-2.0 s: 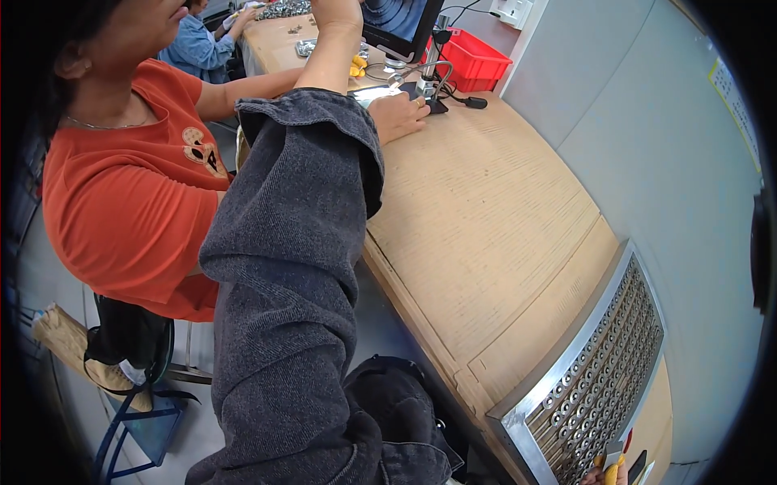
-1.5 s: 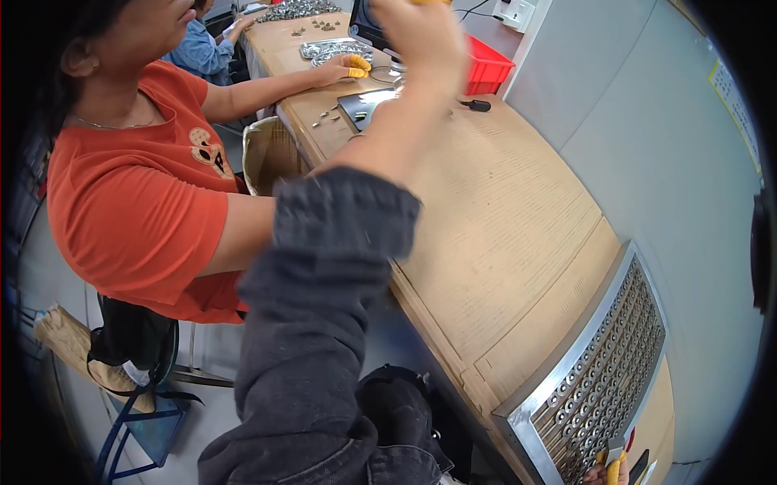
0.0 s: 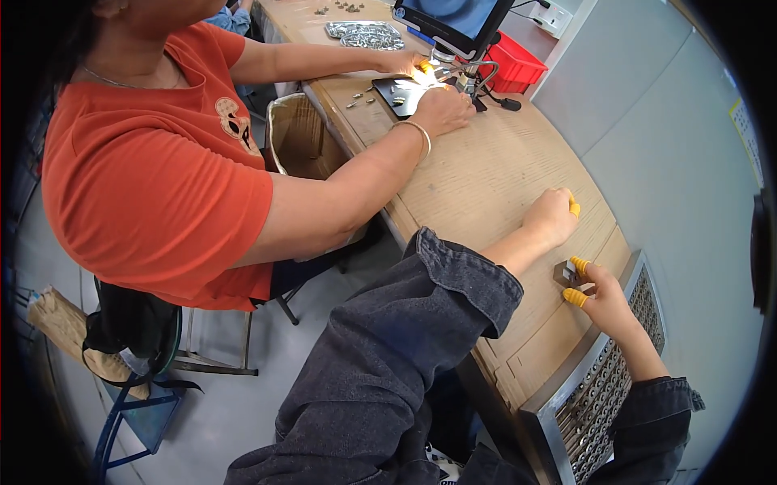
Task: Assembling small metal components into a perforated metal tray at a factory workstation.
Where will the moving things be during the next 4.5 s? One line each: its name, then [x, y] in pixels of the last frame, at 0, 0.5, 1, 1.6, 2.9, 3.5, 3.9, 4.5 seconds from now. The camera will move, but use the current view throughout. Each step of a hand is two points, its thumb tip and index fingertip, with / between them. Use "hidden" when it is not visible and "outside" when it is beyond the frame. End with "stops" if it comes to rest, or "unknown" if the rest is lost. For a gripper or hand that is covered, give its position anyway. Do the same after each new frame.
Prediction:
left hand: [566, 214]/[565, 210] [568, 214]/[566, 209] [569, 216]/[567, 210] [569, 216]/[568, 207] [583, 231]/[580, 221] [584, 232]/[582, 220] [582, 232]/[580, 220] [574, 224]/[574, 213]
right hand: [574, 294]/[573, 272] [573, 293]/[573, 272] [593, 273]/[591, 260] [600, 198]/[616, 214] [478, 25]/[475, 25] [471, 27]/[474, 26] [445, 66]/[455, 56] [517, 147]/[519, 146]

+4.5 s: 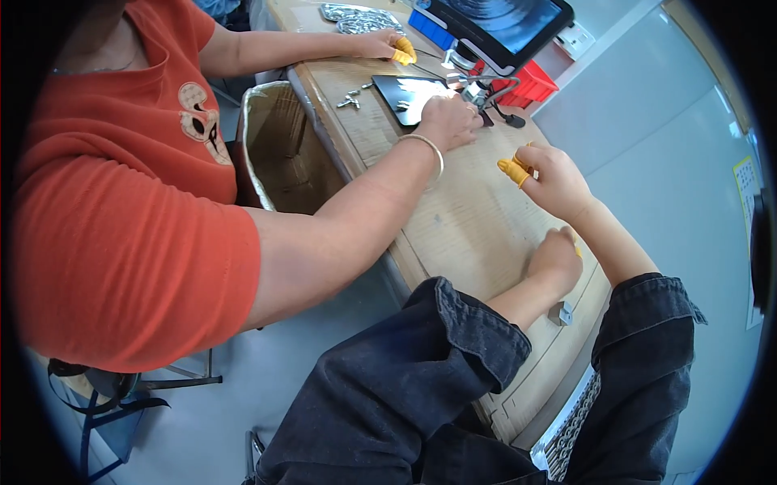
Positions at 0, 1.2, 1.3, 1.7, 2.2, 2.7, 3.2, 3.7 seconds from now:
thin pen-like pointed tool: hidden hidden hidden hidden [630, 339] [622, 298] [640, 265] [611, 247]
left hand: [567, 256]/[567, 243] [499, 183]/[506, 172] [501, 187]/[507, 175] [541, 225]/[539, 212] [607, 273]/[602, 262] [609, 283]/[603, 286] [607, 237]/[607, 233] [582, 221]/[586, 212]
right hand: [521, 171]/[524, 171] outside outside [625, 442]/[625, 437] [638, 370]/[644, 362] [644, 310]/[645, 299] [636, 255]/[620, 240] [624, 256]/[613, 232]

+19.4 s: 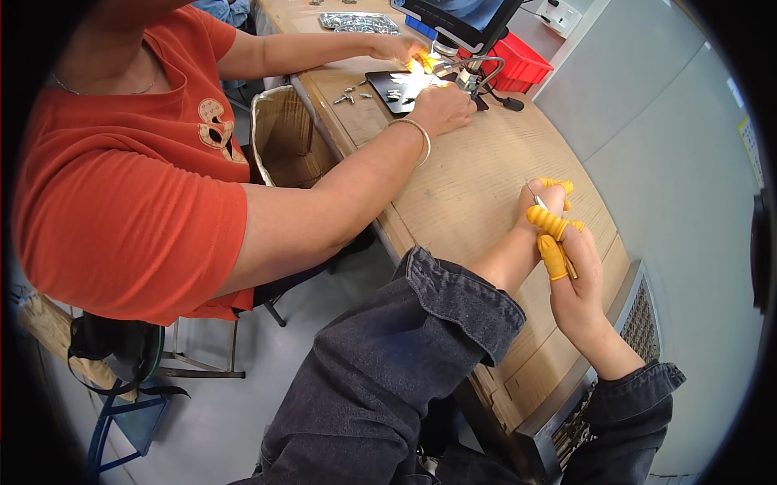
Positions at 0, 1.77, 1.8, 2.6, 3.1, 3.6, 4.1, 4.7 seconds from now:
small gray metal fixture block: hidden [564, 288] [564, 288] [564, 288] [569, 284] [676, 341] [648, 386] [639, 399]
thin pen-like pointed tool: hidden [647, 293] [663, 307] hidden hidden outside stops
left hand: [555, 195]/[563, 192] [511, 178]/[518, 172] [504, 175]/[512, 169] [522, 219]/[528, 204] [527, 263]/[535, 238] [652, 312]/[649, 291] [635, 386]/[640, 365] [624, 404]/[635, 382]

